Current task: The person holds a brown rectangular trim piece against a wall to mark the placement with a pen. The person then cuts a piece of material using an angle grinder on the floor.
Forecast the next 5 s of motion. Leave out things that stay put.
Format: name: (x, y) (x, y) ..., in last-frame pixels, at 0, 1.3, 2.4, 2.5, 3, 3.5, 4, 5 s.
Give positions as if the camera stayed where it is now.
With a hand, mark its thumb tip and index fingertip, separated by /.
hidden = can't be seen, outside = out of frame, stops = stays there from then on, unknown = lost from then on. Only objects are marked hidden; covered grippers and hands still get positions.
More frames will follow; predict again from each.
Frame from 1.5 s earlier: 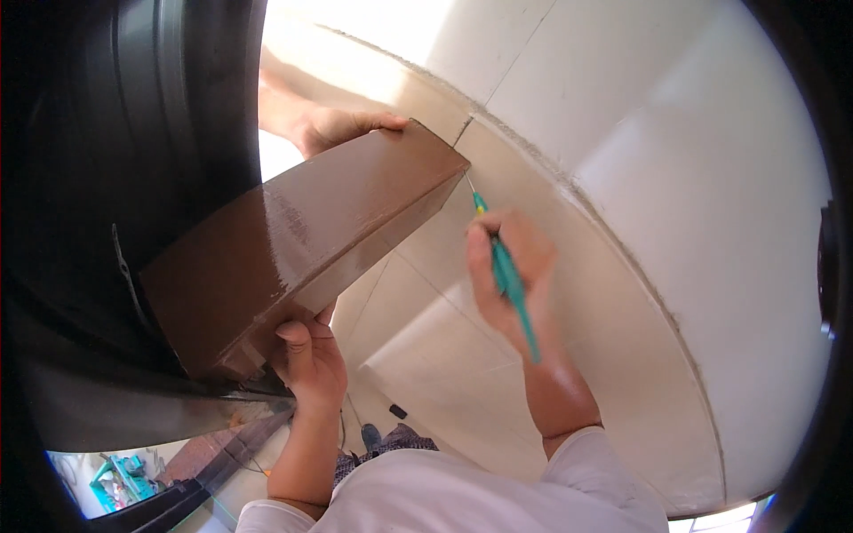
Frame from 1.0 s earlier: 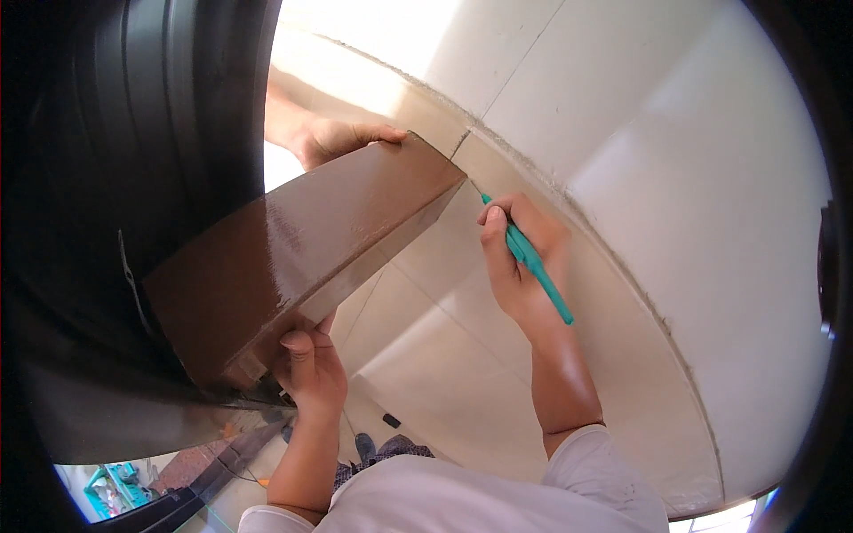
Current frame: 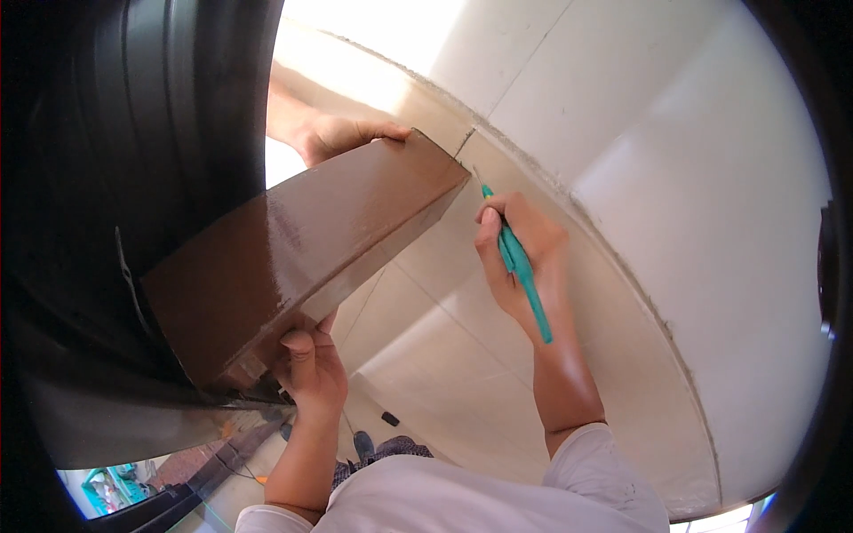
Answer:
long brown rectangular metal tube: (299, 256) (296, 253) (295, 255) (295, 255) (296, 256) (307, 254) (311, 251) (499, 355)
green marking pen: (516, 259) (426, 313) (440, 310) (436, 316) (458, 346) (462, 364) (449, 271) (605, 415)
right hand: (484, 215)/(487, 220) (426, 286)/(425, 282) (437, 280)/(437, 273) (433, 283)/(433, 280) (434, 311)/(436, 311) (436, 337)/(436, 341) (419, 277)/(403, 292) (540, 442)/(537, 375)

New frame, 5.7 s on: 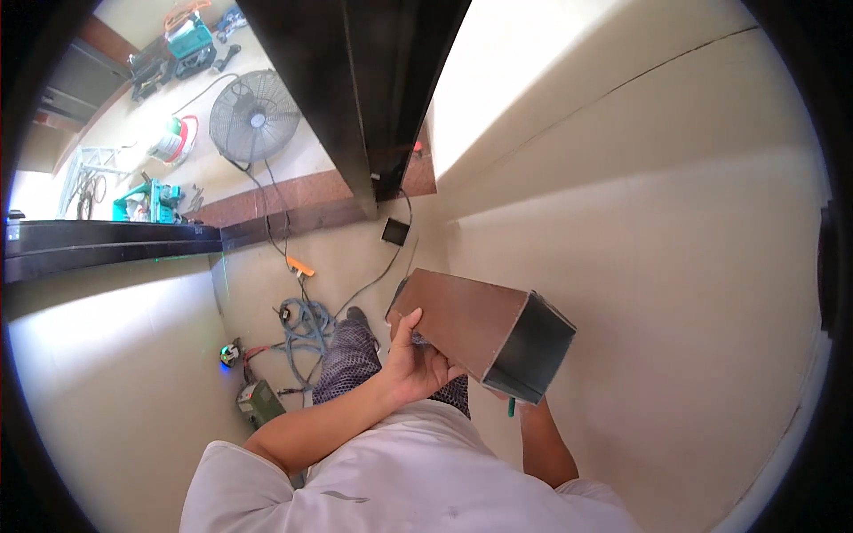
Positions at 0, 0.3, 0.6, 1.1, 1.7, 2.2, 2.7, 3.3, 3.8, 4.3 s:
long brown rectangular metal tube: (477, 330) (451, 325) (449, 310) (468, 276) (458, 229) (444, 218) (440, 225) (419, 220) (423, 223) (402, 234)
green marking pen: (512, 405) (471, 377) (453, 353) (458, 310) (453, 259) (443, 242) (447, 242) (446, 231) (444, 242) (422, 260)
short brown square metal tube: (395, 232) (395, 232) (395, 232) (396, 230) (343, 249) stops
black cable with metal clamp: (408, 213) (408, 213) (408, 213) (408, 213) (408, 213) (408, 213) (399, 237) (415, 237) (411, 234) (410, 227)
left hand: (419, 309)/(463, 315) (400, 315)/(440, 324) (394, 310)/(418, 324) (405, 244)/(382, 231) (354, 255)/(329, 253) (367, 265)/(348, 263) (405, 241)/(407, 242) (411, 235)/(422, 240) (401, 219)/(411, 222) (389, 233)/(393, 233)
right hand: (490, 357)/(504, 314) (449, 350)/(460, 318) (438, 337)/(437, 323) (446, 295)/(451, 298) (440, 246)/(453, 238) (434, 234)/(457, 222) (434, 237)/(447, 225) (429, 227)/(432, 221) (426, 238)/(432, 230) (421, 266)/(428, 264)

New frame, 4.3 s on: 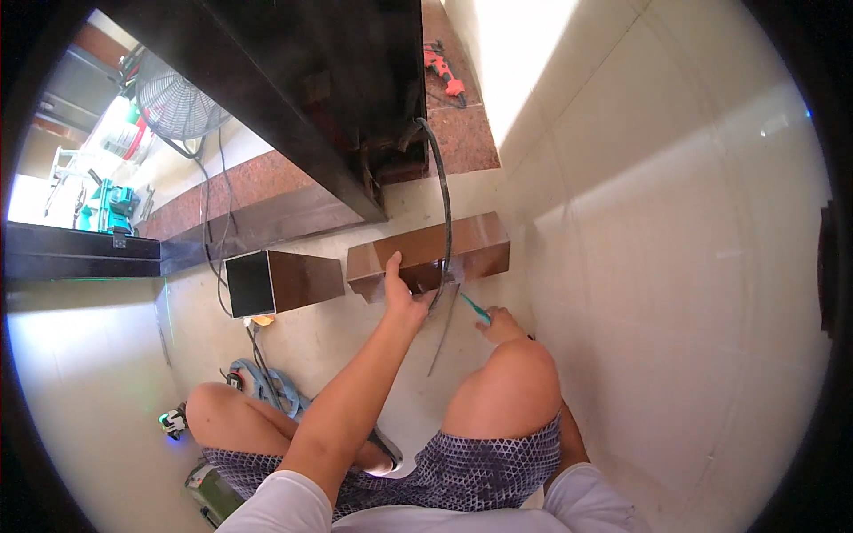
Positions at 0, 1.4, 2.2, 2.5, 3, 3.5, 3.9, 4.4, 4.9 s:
long brown rectangular metal tube: (429, 256) (416, 266) (429, 256) (446, 241) (446, 218) (445, 217) (450, 217) (446, 211) (447, 203)
black cable with metal clamp: (448, 240) (451, 242) (477, 368) (475, 393) (452, 349) stops
left hand: (399, 253)/(412, 253) (393, 267)/(397, 269) (412, 260)/(400, 256) (427, 248)/(406, 241) (415, 219)/(420, 210) (412, 221)/(421, 210) (409, 230)/(417, 221) (410, 224)/(414, 212) (417, 212)/(413, 201)
right hand: (475, 322)/(488, 316) (387, 128)/(378, 115) (463, 345)/(466, 333) (415, 352)/(418, 335) (411, 313)/(434, 289) (457, 224)/(447, 225) (454, 226)/(446, 227) (459, 217)/(445, 221) (463, 211)/(442, 216)

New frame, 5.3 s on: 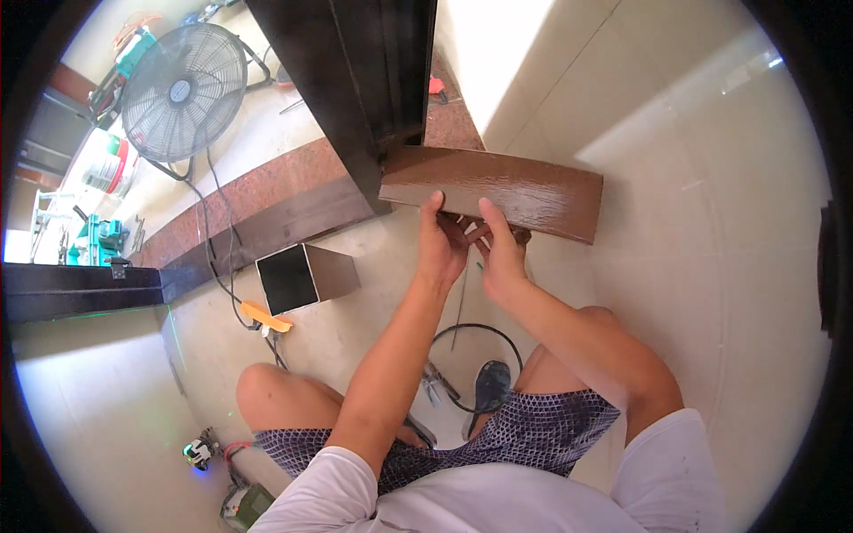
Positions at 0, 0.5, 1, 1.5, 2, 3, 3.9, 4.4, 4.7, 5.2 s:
long brown rectangular metal tube: (490, 191) (491, 121) (463, 131) (463, 137) (465, 139) (472, 136) (444, 146) (449, 147) (453, 142) (448, 151)
left hand: (438, 192)/(460, 186) (413, 148)/(443, 139) (414, 149)/(432, 142) (418, 151)/(428, 142) (415, 153)/(426, 145) (410, 154)/(421, 146) (411, 158)/(416, 160) (418, 158)/(423, 159) stops
right hand: (488, 202)/(493, 201) (455, 141)/(501, 142) (459, 137)/(487, 146) (465, 134)/(468, 137) (463, 139)/(462, 138) (450, 152)/(458, 178) (459, 52)/(459, 78) (461, 71)/(466, 94) (471, 70)/(467, 91) (501, 89)/(492, 112)

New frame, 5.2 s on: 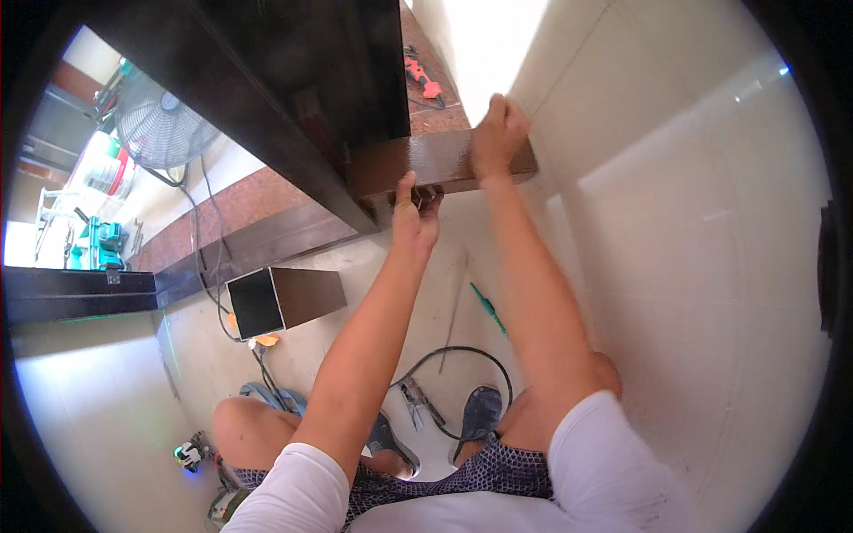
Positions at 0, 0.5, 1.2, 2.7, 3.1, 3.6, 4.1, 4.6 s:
right hand: (494, 95)/(485, 121) (523, 150)/(497, 158) (510, 172)/(503, 151) (414, 85)/(415, 106) (410, 102)/(419, 123) (491, 175)/(479, 183) (506, 187)/(491, 182) (504, 178)/(493, 157)

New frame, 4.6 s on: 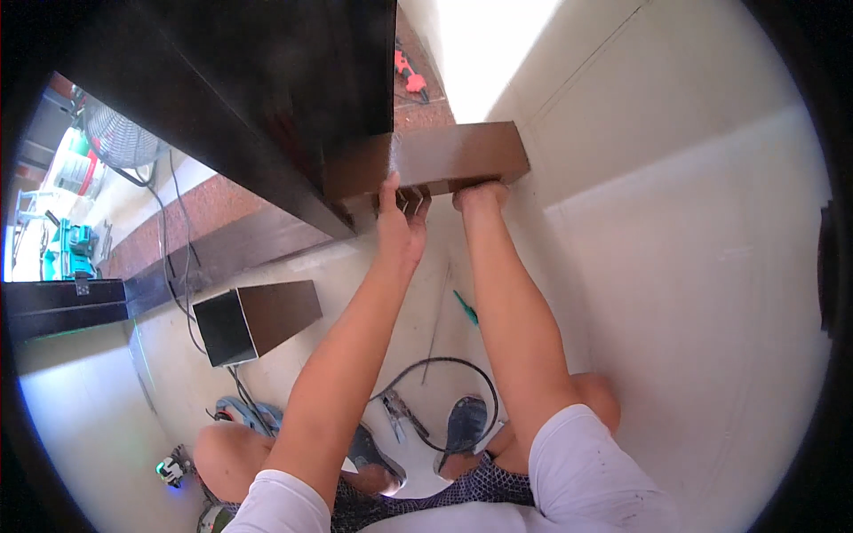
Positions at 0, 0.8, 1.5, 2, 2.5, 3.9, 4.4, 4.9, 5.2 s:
long brown rectangular metal tube: (426, 161) (445, 166) (452, 174) (445, 163) (466, 167) (270, 404) (288, 382) (226, 433) (226, 433)
left hand: (394, 182)/(398, 185) (415, 169)/(418, 175) (411, 178)/(423, 175) (404, 174)/(417, 171) (394, 171)/(415, 147) (300, 387)/(270, 405) (346, 381)/(288, 393) outside outside
right hand: (495, 186)/(485, 164) (501, 150)/(481, 146) (501, 158)/(482, 152) (496, 151)/(478, 147) (494, 129)/(480, 117) (336, 352)/(318, 365) (401, 381)/(397, 392) (533, 460)/(530, 447) (524, 529)/(538, 491)

